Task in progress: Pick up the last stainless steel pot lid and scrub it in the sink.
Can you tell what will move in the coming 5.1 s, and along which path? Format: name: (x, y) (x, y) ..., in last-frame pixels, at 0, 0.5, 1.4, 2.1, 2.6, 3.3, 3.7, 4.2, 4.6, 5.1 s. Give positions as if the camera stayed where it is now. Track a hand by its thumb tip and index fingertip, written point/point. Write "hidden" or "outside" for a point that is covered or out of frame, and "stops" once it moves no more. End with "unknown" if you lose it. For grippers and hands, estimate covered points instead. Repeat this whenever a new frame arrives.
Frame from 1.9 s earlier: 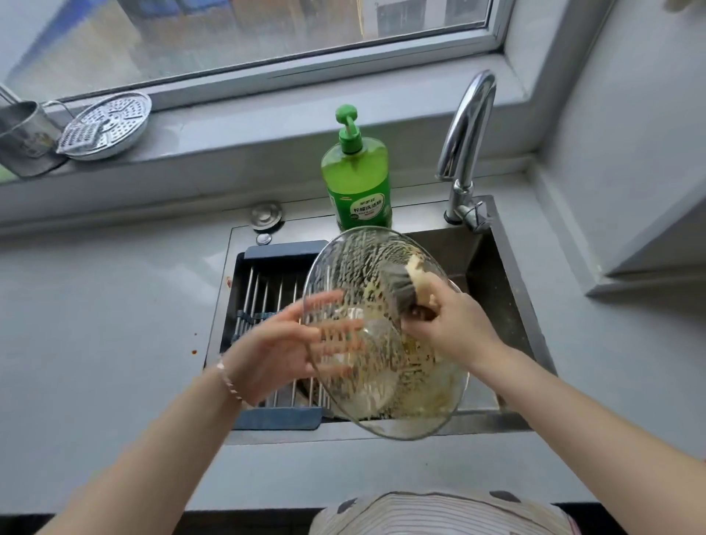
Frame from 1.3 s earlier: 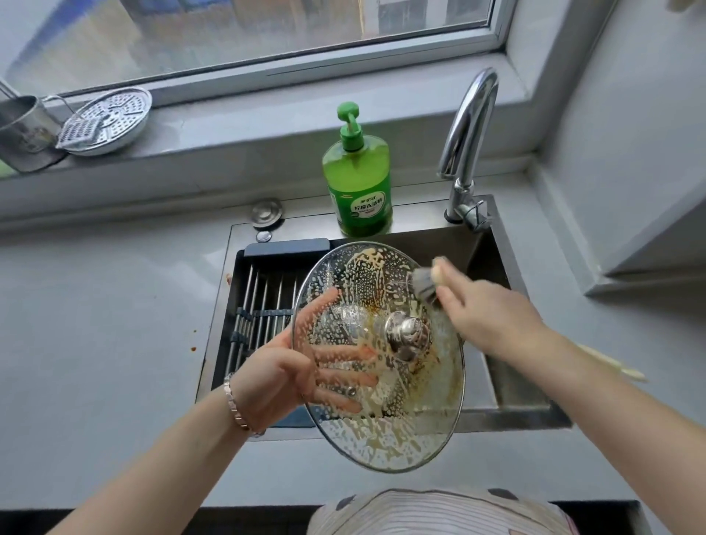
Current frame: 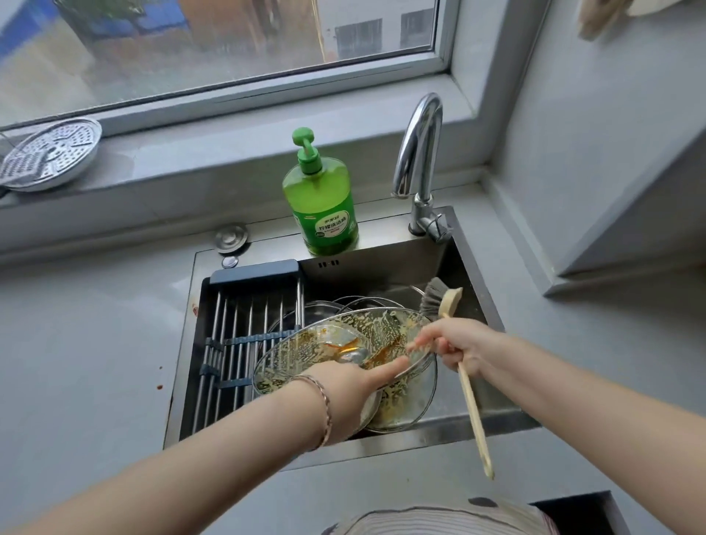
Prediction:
glass pot lid with steel rim and knob: (342, 351) (373, 307) (349, 354) (326, 332) (309, 324) (327, 348) (338, 369) (347, 376) (334, 380) (310, 289)
dish brush with beige handle and gray bristles: (462, 370) (482, 345) (400, 316) (365, 381) (394, 344) (458, 384) (435, 328) (422, 329) (455, 372) (407, 361)
left hand: (346, 389)/(420, 348) (311, 344)/(288, 327) (327, 447)/(317, 332) (319, 433)/(304, 323) (308, 422)/(285, 314) (294, 432)/(297, 334) (289, 444)/(304, 348) (289, 440)/(313, 352) (235, 399)/(292, 337) (368, 382)/(352, 338)
right hand: (414, 350)/(419, 340) (443, 321)/(457, 311) (393, 317)/(369, 304) (369, 387)/(338, 367) (395, 345)/(365, 329) (402, 377)/(365, 364) (422, 326)/(399, 317) (412, 331)/(387, 315) (405, 325)/(398, 339) (378, 323)/(383, 317)

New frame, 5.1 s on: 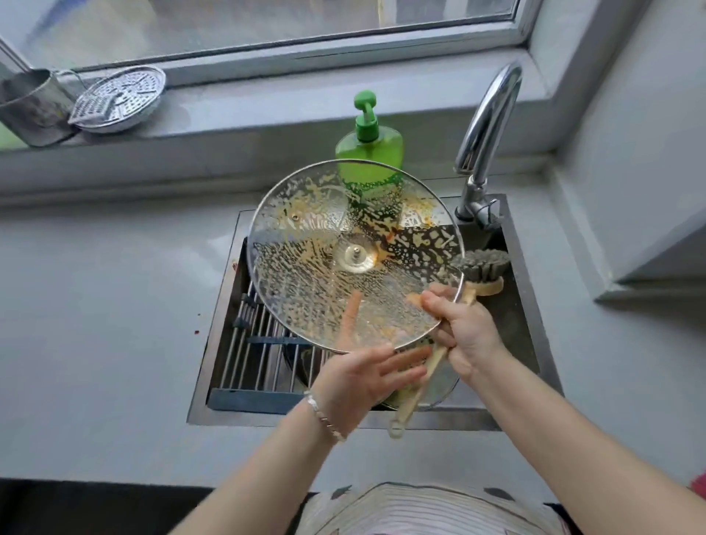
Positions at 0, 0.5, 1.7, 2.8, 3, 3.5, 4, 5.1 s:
glass pot lid with steel rim and knob: (355, 256) (328, 287) (356, 309) (381, 327) (378, 327) (386, 330) (395, 336) (430, 326)
dish brush with beige handle and gray bristles: (443, 342) (453, 293) (495, 357) (455, 311) (420, 327) (409, 304) (430, 271) (531, 348)
left hand: (406, 354)/(389, 312) (352, 379)/(339, 303) (340, 402)/(358, 329) (337, 398)/(367, 335) (336, 394)/(363, 331) (347, 394)/(372, 341) (356, 398)/(380, 342) (346, 368)/(360, 353)
right hand: (418, 300)/(425, 294) (458, 302)/(439, 264) (433, 334)/(404, 319) (452, 315)/(428, 298) (422, 334)/(396, 316) (410, 314)/(388, 294) (432, 277)/(415, 256) (494, 324)/(495, 318)

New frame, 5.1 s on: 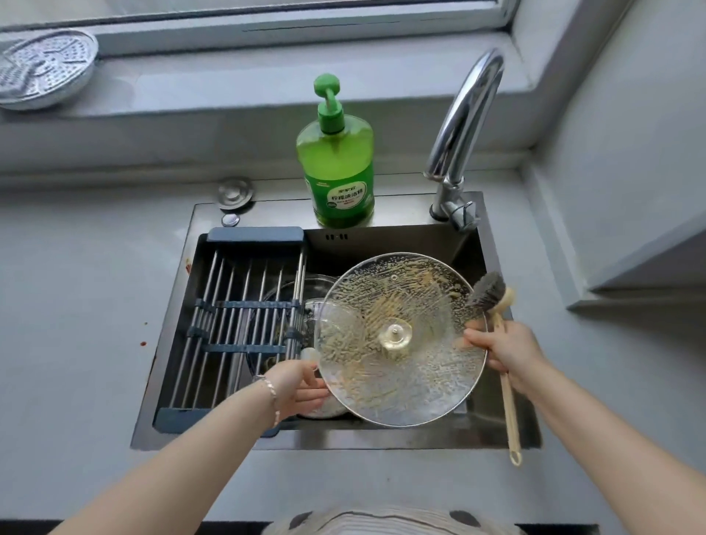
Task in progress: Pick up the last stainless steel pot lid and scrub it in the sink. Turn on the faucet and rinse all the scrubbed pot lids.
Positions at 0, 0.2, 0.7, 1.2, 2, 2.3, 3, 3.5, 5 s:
glass pot lid with steel rim and knob: (399, 339) (422, 342) (405, 348) (389, 353) stops
dish brush with beige handle and gray bristles: (503, 364) (515, 358) (492, 365) (470, 185) (468, 204) (468, 205) (420, 266) (415, 275) (432, 293)
left hand: (308, 386)/(324, 367) (315, 380)/(329, 363) (318, 377)/(336, 370) (323, 339)/(337, 332) (362, 309)/(378, 297) (362, 307)/(378, 295) (390, 230)/(390, 234) (403, 242)/(402, 260) (358, 284)/(350, 304)
right hand: (466, 336)/(468, 330) (474, 336)/(477, 330) (466, 336)/(468, 336) (460, 197)/(460, 201) (477, 217)/(471, 222) (477, 219)/(473, 223) (418, 277)/(401, 284) (410, 287)/(400, 292) (435, 301)/(440, 312)

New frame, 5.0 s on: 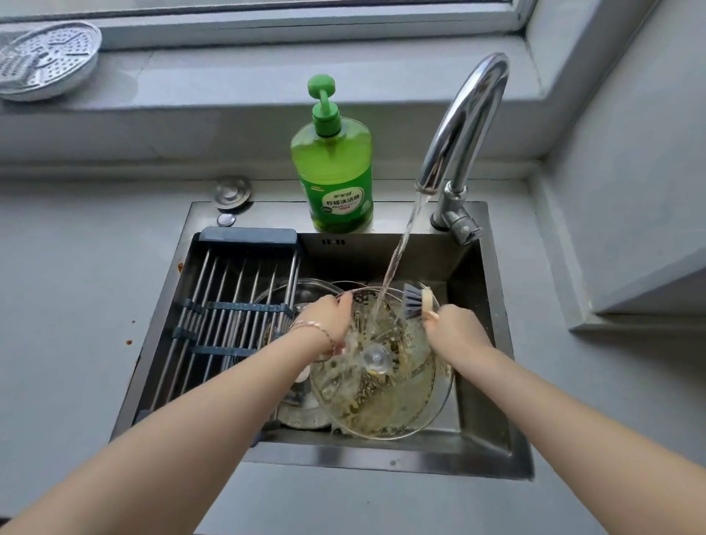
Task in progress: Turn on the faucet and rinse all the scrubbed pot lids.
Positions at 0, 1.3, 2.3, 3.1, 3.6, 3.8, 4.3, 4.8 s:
glass pot lid with steel rim and knob: (381, 362) (373, 350) (359, 341) (338, 293) (351, 341) (373, 348) (374, 319) (343, 331)
dish brush with beige handle and gray bristles: (426, 307) (502, 349) (327, 334) (328, 346) (468, 405) (477, 397) (439, 343) (368, 288)
left hand: (348, 294)/(340, 314) (300, 410)/(323, 324) (301, 402)/(326, 310) (293, 372)/(296, 274) (285, 414)/(307, 309) (302, 400)/(314, 342) (389, 373)/(393, 318) (292, 280)/(320, 293)
right hand: (428, 316)/(434, 327) (473, 317)/(484, 311) (346, 343)/(314, 310) (358, 386)/(324, 337) (424, 329)/(421, 348) (440, 361)/(433, 346) (407, 318)/(414, 306) (377, 318)/(359, 289)

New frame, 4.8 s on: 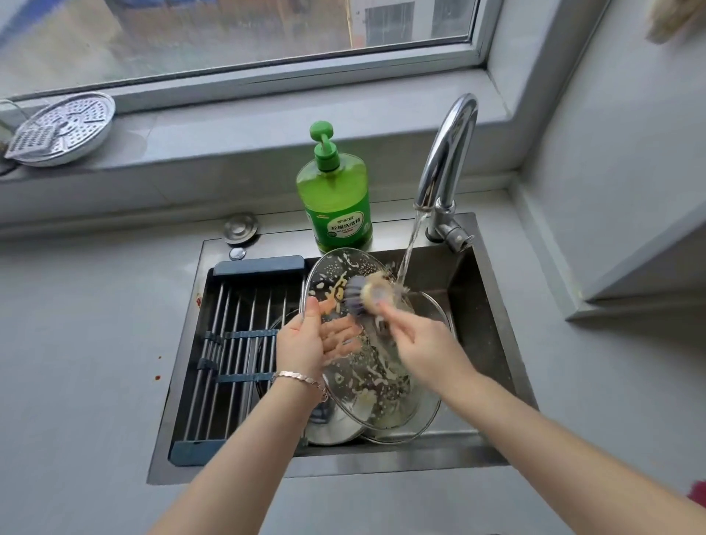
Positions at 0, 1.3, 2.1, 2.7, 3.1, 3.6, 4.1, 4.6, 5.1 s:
glass pot lid with steel rim and knob: (362, 340) (372, 340) (348, 307) (330, 316) (349, 322) (373, 341) (412, 327) (389, 316) (407, 350)
dish brush with beige handle and gray bristles: (381, 298) (405, 259) (408, 315) (413, 348) (424, 313) (485, 333) (501, 298) (478, 343) (489, 368)
left hand: (314, 298)/(340, 307) (345, 292)/(363, 303) (287, 276)/(317, 283) (263, 293)/(292, 298) (276, 296)/(310, 304) (296, 301)/(327, 315) (324, 323)/(354, 342) (310, 279)/(323, 299) (379, 274)/(371, 300)
right hand: (393, 323)/(373, 300) (413, 273)/(399, 251) (416, 338)/(398, 315) (424, 369)/(403, 352) (437, 334)/(421, 317) (445, 298)/(449, 296) (455, 260)/(465, 276) (458, 301)/(457, 322) (462, 328)/(464, 341)

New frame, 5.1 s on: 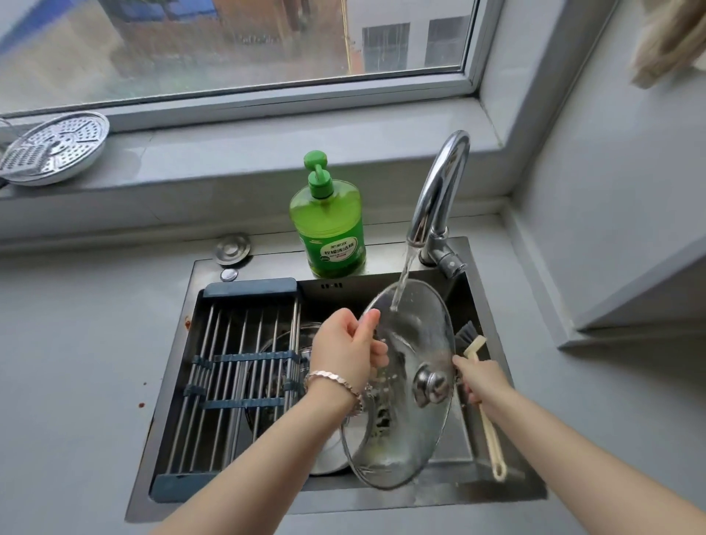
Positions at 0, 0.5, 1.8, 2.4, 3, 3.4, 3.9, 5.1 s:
glass pot lid with steel rim and knob: (399, 383) (397, 352) (357, 368) (389, 371) (374, 338) (397, 358) (388, 349) (249, 376)
dish brush with beige handle and gray bristles: (482, 399) (464, 400) (433, 422) (496, 363) (446, 366) (472, 377) (469, 369) (294, 385)
left hand: (371, 308)/(363, 335) (361, 314)/(360, 322) (280, 327)/(301, 329) (317, 376)/(326, 378) (344, 297)/(346, 309) (377, 358)/(362, 360) (368, 353)/(352, 348) (240, 354)/(236, 355)
right hand: (455, 357)/(457, 370) (387, 367)/(422, 365) (409, 388)/(430, 381) (452, 344)/(467, 338) (405, 369)/(427, 376) (421, 370)/(460, 365) (418, 354)/(457, 353) (281, 359)/(279, 360)

